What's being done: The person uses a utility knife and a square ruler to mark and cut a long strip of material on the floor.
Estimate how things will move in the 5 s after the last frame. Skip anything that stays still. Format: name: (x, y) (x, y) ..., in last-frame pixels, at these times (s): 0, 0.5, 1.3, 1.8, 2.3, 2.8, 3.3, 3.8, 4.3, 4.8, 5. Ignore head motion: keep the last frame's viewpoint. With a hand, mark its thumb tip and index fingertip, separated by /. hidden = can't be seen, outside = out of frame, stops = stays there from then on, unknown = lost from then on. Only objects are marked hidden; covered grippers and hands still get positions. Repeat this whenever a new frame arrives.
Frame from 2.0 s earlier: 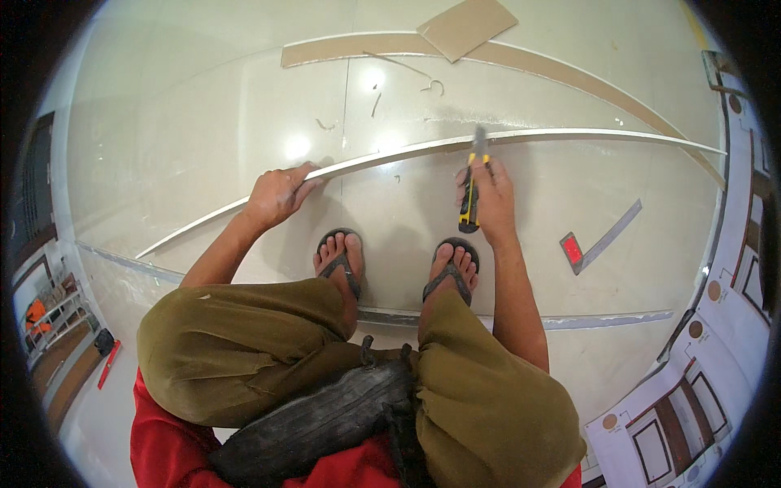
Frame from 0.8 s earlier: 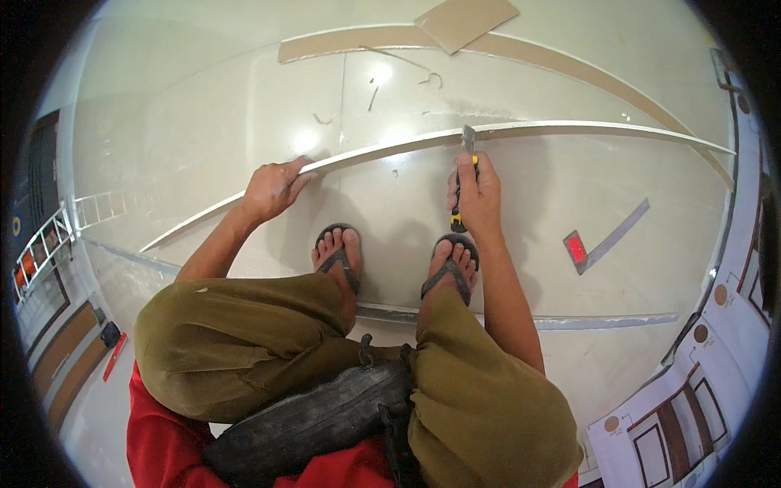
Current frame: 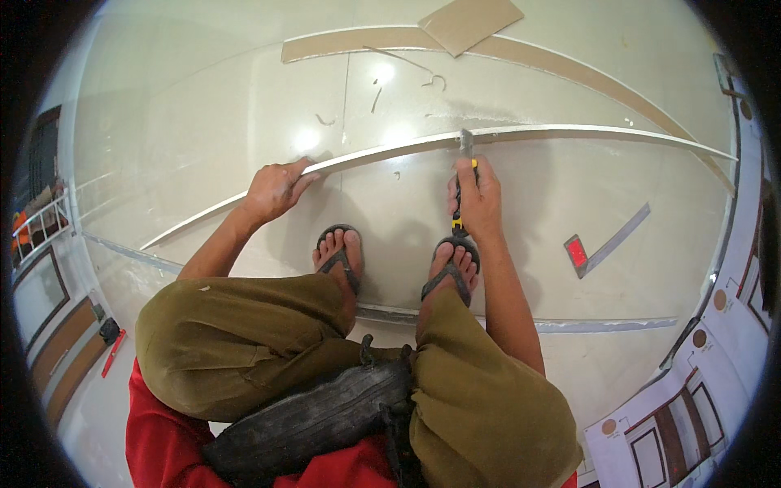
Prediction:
yellow and black utility knife: (463, 183) (459, 178) (461, 175) (447, 184) (475, 180) (476, 164) (413, 206) (458, 162) (452, 171) (465, 200) (471, 197)
long white-edged board strip: (415, 145) (414, 143) (413, 145) (413, 145) (413, 154) stops
left hand: (314, 177)/(312, 159) (313, 176)/(310, 163) (314, 178)/(312, 162) (313, 178)/(312, 160) (316, 185)/(315, 173) stops
right hand: (463, 158)/(459, 173) (458, 152)/(451, 167) (460, 150)/(456, 165) (442, 163)/(439, 176) (463, 153)/(462, 163) (452, 156)/(451, 174) (396, 197)/(410, 195) (433, 156)/(435, 177) (424, 166)/(427, 181) (453, 177)/(454, 182) (468, 176)/(465, 181)

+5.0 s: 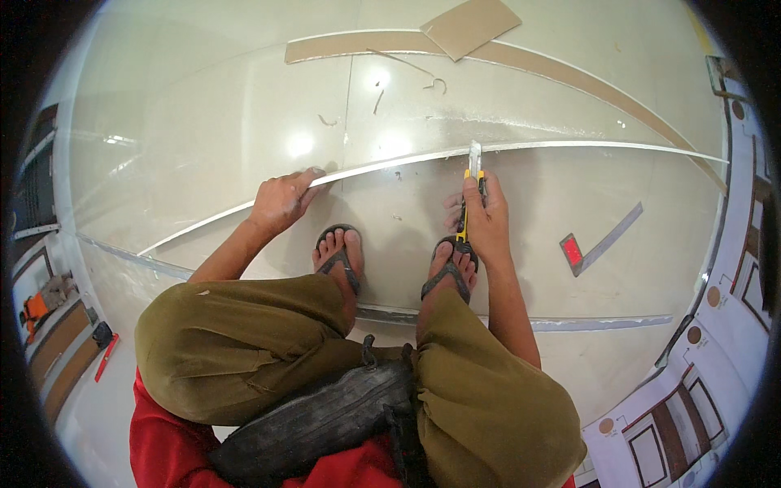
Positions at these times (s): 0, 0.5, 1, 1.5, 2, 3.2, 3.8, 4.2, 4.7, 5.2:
yellow and black utility knife: (471, 198) (473, 197) (475, 196) (506, 193) (510, 192) (448, 197) (456, 195) (456, 196) (425, 199) (452, 191)
right hand: (468, 177)/(465, 182) (470, 174)/(457, 182) (467, 174)/(458, 182) (518, 168)/(504, 172) (513, 166)/(503, 177) (454, 176)/(445, 187) (455, 172)/(446, 184) (455, 168)/(447, 180) (426, 177)/(421, 190) (451, 172)/(440, 180)

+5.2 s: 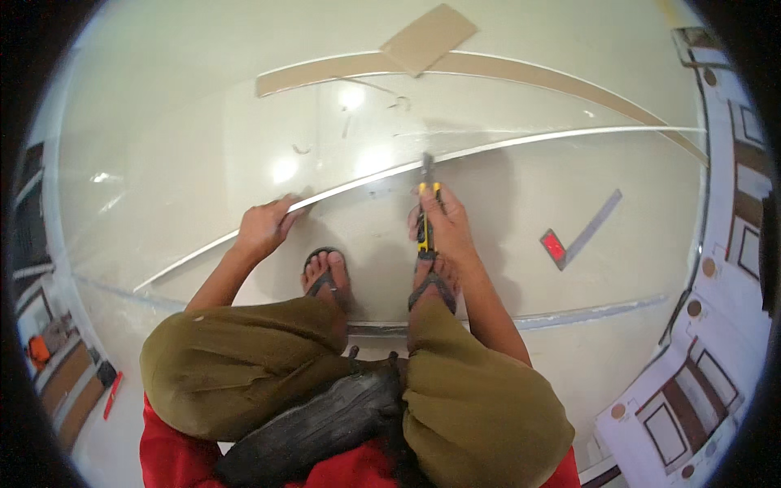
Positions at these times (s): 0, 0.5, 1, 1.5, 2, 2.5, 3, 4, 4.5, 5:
yellow and black utility knife: (427, 206) (517, 184) (499, 185) (506, 187) (475, 200) (497, 190) (513, 188) (492, 182) (489, 168) (503, 178)
right hand: (424, 188)/(415, 197) (519, 156)/(511, 177) (502, 160)/(494, 184) (507, 161)/(500, 186) (477, 175)/(475, 198) (497, 166)/(488, 191) (518, 161)/(507, 185) (482, 156)/(482, 168) (464, 155)/(472, 171) (484, 151)/(483, 163)

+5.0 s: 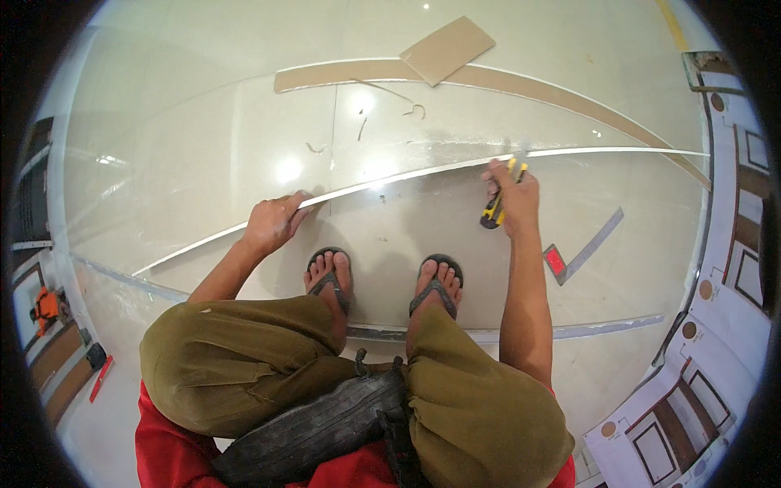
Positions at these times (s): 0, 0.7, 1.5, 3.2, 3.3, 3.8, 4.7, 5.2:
yellow and black utility knife: (505, 189) (434, 191) (436, 199) (545, 179) (518, 216) (475, 207) (469, 207) (460, 214)
left hand: (305, 210)/(304, 199) (307, 210)/(304, 202) (310, 211)/(306, 200) (277, 214)/(280, 196) (295, 208)/(297, 192) stops
right hand: (487, 162)/(486, 173) (430, 190)/(430, 173) (430, 200)/(424, 184) (526, 173)/(540, 163) (521, 185)/(522, 184) (476, 182)/(467, 189) (468, 183)/(464, 197) (457, 190)/(453, 202)

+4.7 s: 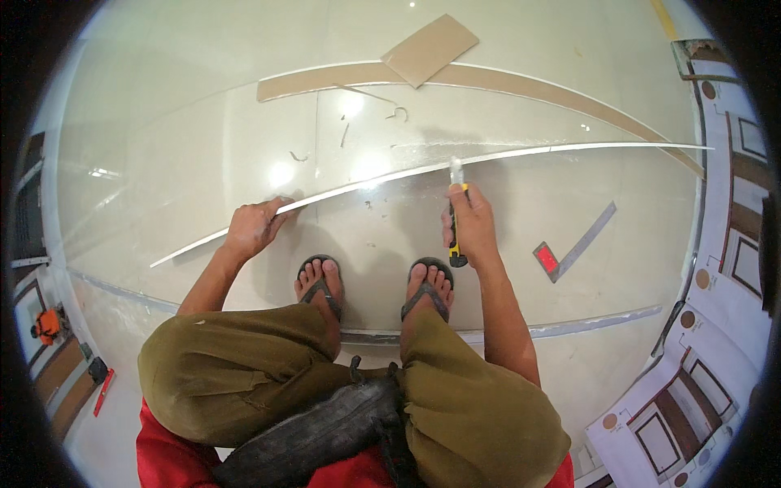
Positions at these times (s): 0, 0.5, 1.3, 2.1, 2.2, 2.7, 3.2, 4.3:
yellow and black utility knife: (458, 211) (449, 218) (454, 215) (434, 222) (466, 210) (527, 197) (506, 199) (466, 213)
long white-edged board strip: (400, 174) (399, 175) (401, 175) (390, 179) (391, 180) (421, 169) stops
right hand: (456, 187)/(452, 200) (445, 194)/(442, 206) (450, 191)/(443, 199) (434, 199)/(428, 209) (465, 189)/(456, 195) (535, 171)/(521, 186) (511, 173)/(501, 192) (474, 185)/(469, 204)

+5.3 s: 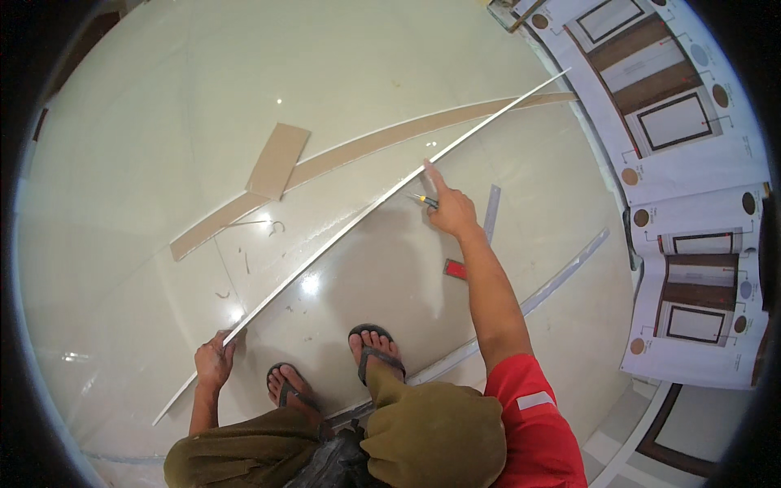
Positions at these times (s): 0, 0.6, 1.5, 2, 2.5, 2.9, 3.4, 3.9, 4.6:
yellow and black utility knife: (426, 201) (396, 232) (380, 217) (379, 213) (379, 212) (382, 209) (420, 204) (360, 300) (334, 313)
long white-edged board strip: (354, 223) (335, 243) (296, 281) (281, 291) (276, 293) (281, 290) (339, 239) (410, 196) (372, 228)
left hand: (232, 342)/(229, 334) (234, 340)/(230, 333) (243, 333)/(240, 335) (203, 373)/(199, 370) (200, 376)/(198, 372) (203, 381)/(200, 369) (209, 374)/(207, 369) (261, 339)/(257, 332) (247, 354)/(240, 354)
right hand: (434, 213)/(430, 162) (407, 246)/(389, 197) (361, 220)/(372, 216) (360, 215)/(371, 211) (360, 212)/(370, 212) (364, 211)/(374, 212) (411, 186)/(415, 190) (353, 293)/(353, 287) (326, 305)/(327, 313)

